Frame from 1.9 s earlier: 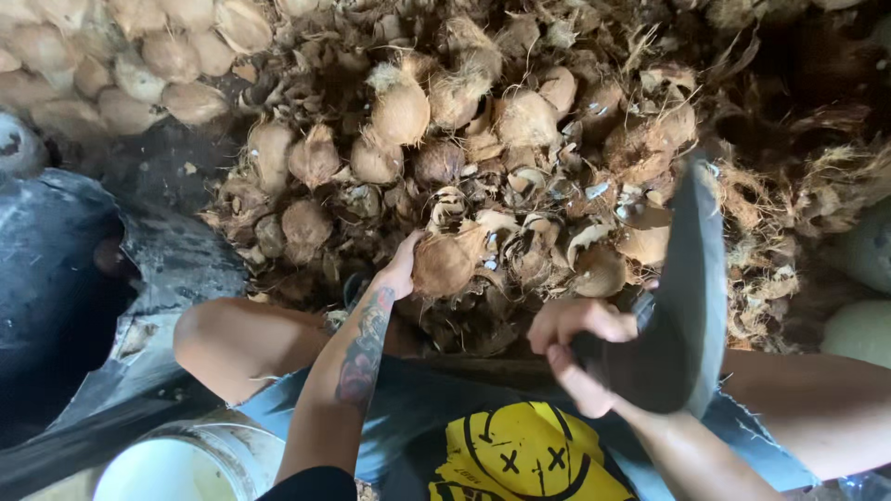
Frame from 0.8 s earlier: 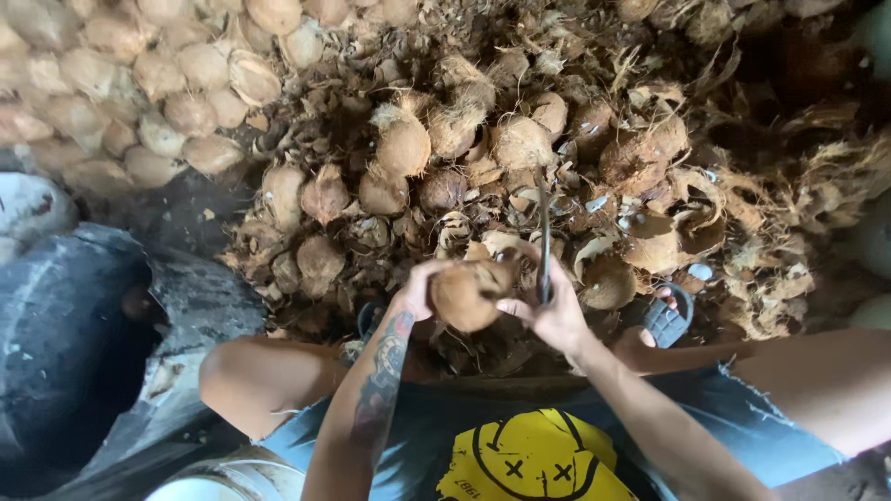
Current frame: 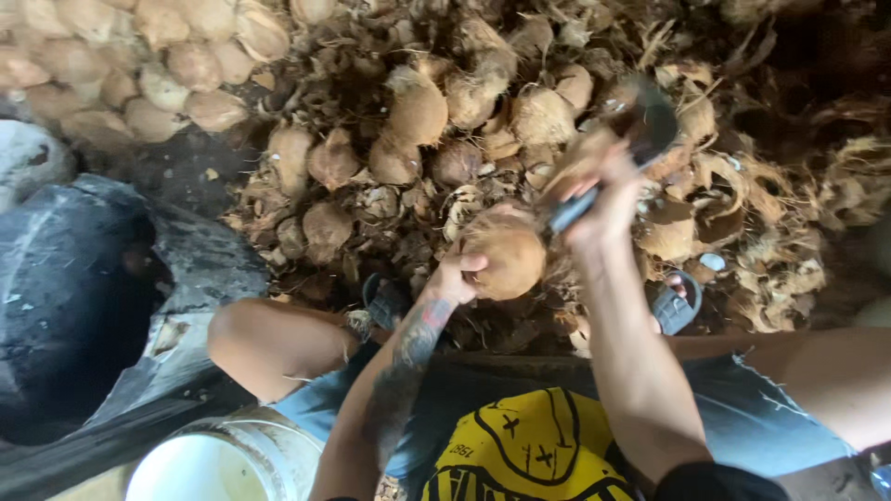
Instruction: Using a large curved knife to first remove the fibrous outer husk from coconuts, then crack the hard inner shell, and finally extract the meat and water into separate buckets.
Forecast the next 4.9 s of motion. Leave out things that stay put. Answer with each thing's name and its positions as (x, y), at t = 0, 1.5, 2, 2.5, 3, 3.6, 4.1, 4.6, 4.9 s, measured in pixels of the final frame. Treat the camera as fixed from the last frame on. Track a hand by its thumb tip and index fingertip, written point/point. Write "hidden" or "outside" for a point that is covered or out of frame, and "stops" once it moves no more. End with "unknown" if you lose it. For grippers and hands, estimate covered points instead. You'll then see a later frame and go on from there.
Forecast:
brown coconut: (503, 256) (450, 235) (453, 237) (455, 238) (461, 241) (456, 241) (458, 243) (456, 240) (444, 239)
large curved knife: (646, 136) (511, 278) (502, 288) (490, 291) (559, 300) (489, 275) (534, 303) (544, 333) (522, 280)
left hand: (489, 271)/(508, 215) (423, 222)/(441, 216) (428, 218)/(440, 210) (433, 219)/(448, 218) (436, 222)/(447, 223) (442, 222)/(453, 224) (455, 248)/(437, 218) (449, 241)/(431, 212) (417, 214)/(440, 210)
right hand: (590, 151)/(605, 162) (513, 337)/(532, 360) (507, 341)/(512, 331) (513, 347)/(514, 342) (522, 341)/(525, 348) (510, 342)/(512, 338) (521, 341)/(532, 357) (522, 361)/(525, 371) (524, 334)/(536, 366)

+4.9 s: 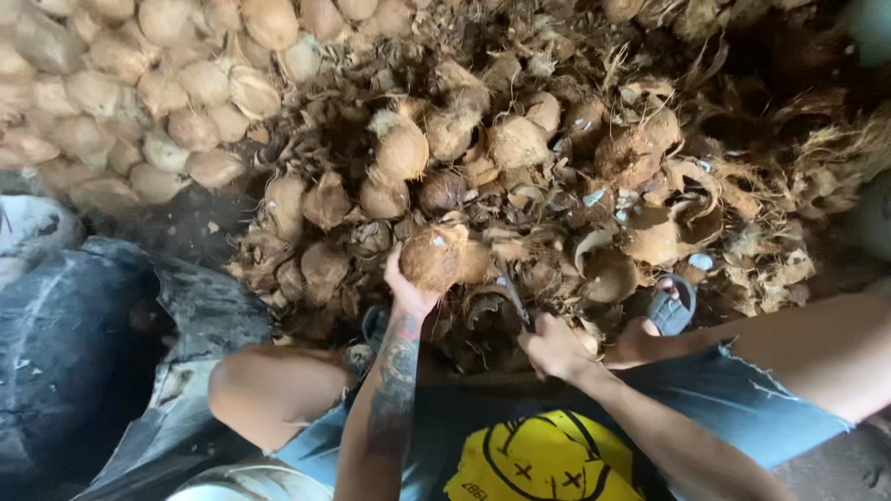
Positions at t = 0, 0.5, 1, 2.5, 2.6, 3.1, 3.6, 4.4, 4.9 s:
brown coconut: (433, 259) (450, 271) (446, 261) (439, 264) (436, 266) (440, 258) (442, 269) (445, 272) (450, 270)
large curved knife: (510, 291) (492, 292) (478, 288) (502, 288) (538, 282) (508, 321) (516, 277) (669, 327) (543, 256)
left hand: (405, 237)/(427, 232) (432, 243)/(447, 244) (423, 240)/(440, 242) (413, 243)/(436, 246) (412, 250)/(438, 252) (407, 239)/(428, 240) (420, 249)/(435, 249) (424, 249)/(436, 255) (428, 253)/(440, 258)
right hand: (517, 344)/(531, 374) (513, 358)/(518, 358) (510, 347)/(509, 337) (523, 353)/(520, 345) (527, 349)/(523, 353) (513, 372)/(530, 388) (528, 331)/(539, 355) (521, 341)/(523, 354) (532, 330)/(531, 345)

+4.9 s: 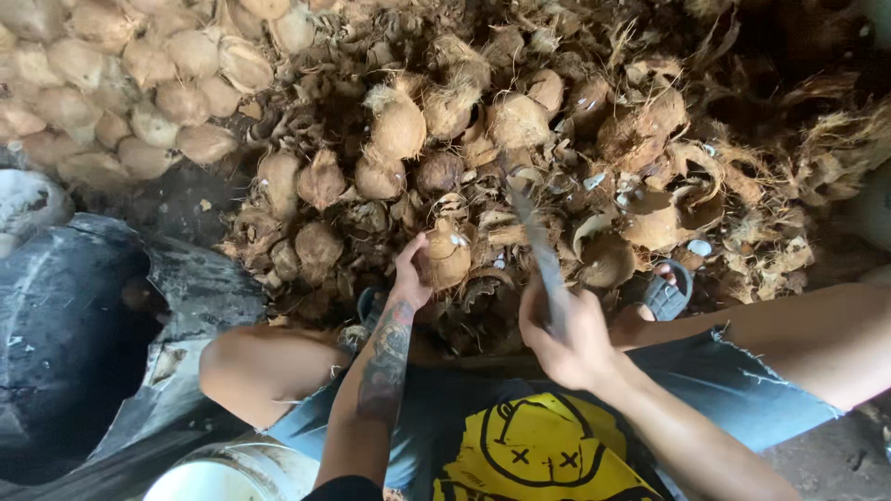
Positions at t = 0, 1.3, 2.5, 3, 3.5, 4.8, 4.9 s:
brown coconut: (444, 257) (438, 258) (442, 259) (436, 255) (436, 249) (420, 253) (432, 250)
large curved knife: (536, 244) (674, 400) (519, 310) (475, 280) (504, 296) (506, 276) (531, 273)
left hand: (421, 241)/(434, 246) (417, 235)/(437, 240) (424, 241)/(440, 246) (400, 239)/(418, 227) (404, 234)/(427, 228) (393, 239)/(415, 231) (405, 232)/(422, 229)
right hand: (525, 319)/(523, 333) (513, 340)/(510, 344) (524, 333)/(533, 347) (503, 371)/(499, 377) (508, 339)/(522, 360) (517, 333)/(532, 340) (519, 326)/(520, 328)

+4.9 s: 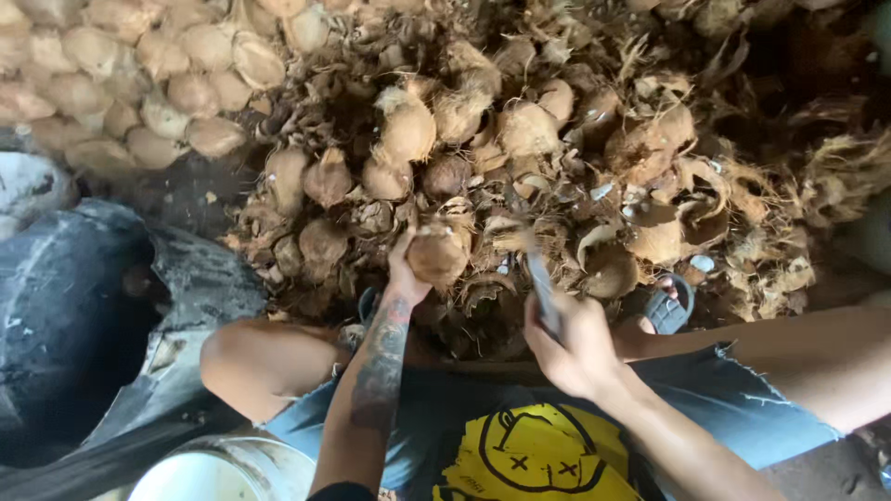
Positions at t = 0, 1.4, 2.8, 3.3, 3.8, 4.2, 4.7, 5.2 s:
brown coconut: (439, 252) (445, 262) (425, 234) (455, 254) (449, 253) (448, 256) (444, 259) (440, 247)
large curved knife: (539, 278) (548, 355) (522, 282) (508, 289) (481, 281) (547, 282) (504, 270) (742, 250)
left hand: (413, 232)/(430, 231) (426, 239)/(440, 249) (386, 228)/(426, 212) (435, 227)/(451, 233) (439, 229)/(452, 245) (431, 231)/(447, 238) (417, 231)/(446, 234) (418, 226)/(438, 227)
right hand: (525, 331)/(525, 333) (509, 343)/(514, 346) (520, 368)/(527, 385) (517, 339)/(528, 341) (509, 342)/(513, 312) (525, 348)/(528, 353) (524, 332)/(531, 332) (547, 371)/(543, 372)

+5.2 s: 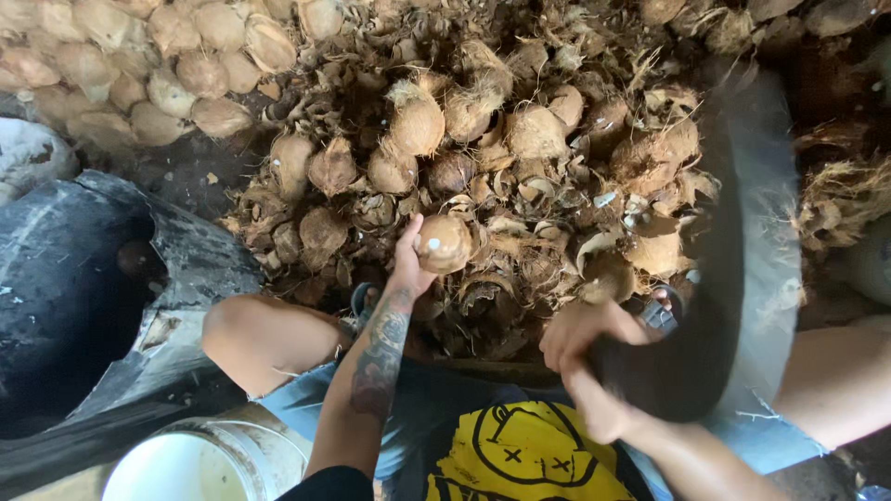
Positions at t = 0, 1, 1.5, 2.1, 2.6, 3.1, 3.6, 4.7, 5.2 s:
large curved knife: (745, 264) (501, 250) (485, 282) (690, 400) (612, 266) (542, 260) (510, 256) (620, 409) (553, 261)
right hand: (544, 370)/(540, 372) (520, 336)/(536, 355) (513, 349)/(527, 351) (512, 336)/(524, 341) (529, 323)/(523, 331) (536, 324)/(540, 336) (519, 327)/(533, 333) (509, 354)/(521, 368) (523, 333)/(518, 340)

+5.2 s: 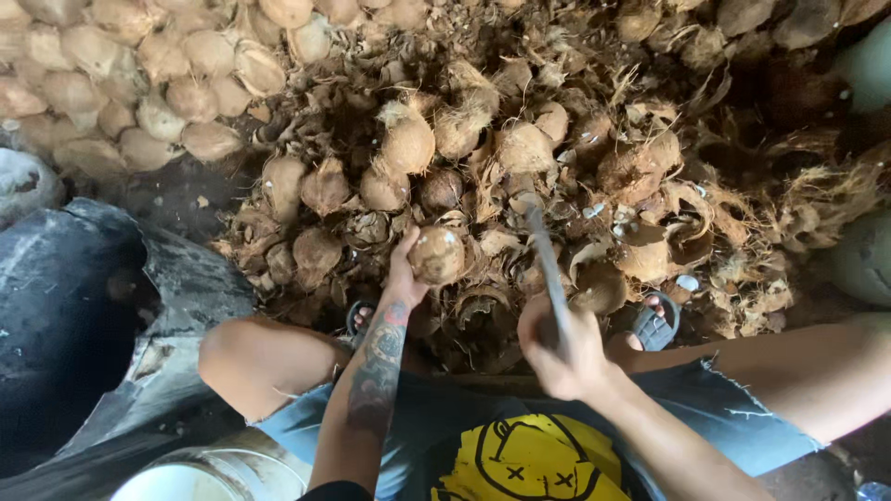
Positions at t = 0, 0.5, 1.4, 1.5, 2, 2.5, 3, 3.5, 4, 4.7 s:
brown coconut: (437, 256) (439, 257) (440, 250) (442, 252) (438, 263) (431, 235) (452, 263) (447, 257) (448, 267) (443, 261)
large curved knife: (548, 271) (485, 293) (526, 384) (475, 314) (600, 319) (520, 254) (498, 292) (505, 315) (687, 400) (488, 308)
left hand: (418, 231)/(432, 239) (416, 234)/(437, 235) (412, 236)/(436, 231) (420, 237)/(438, 235) (417, 241)/(439, 243) (376, 230)/(415, 219) (434, 238)/(448, 244) (430, 234)/(443, 242) (435, 240)/(452, 249) (431, 234)/(442, 246)
right hand: (522, 344)/(517, 350) (502, 370)/(515, 399) (514, 386)/(512, 377) (514, 369)/(514, 359) (552, 328)/(556, 371) (515, 332)/(519, 337) (515, 350)/(528, 361) (515, 359)/(518, 353) (525, 353)/(526, 364) (507, 370)/(513, 352)

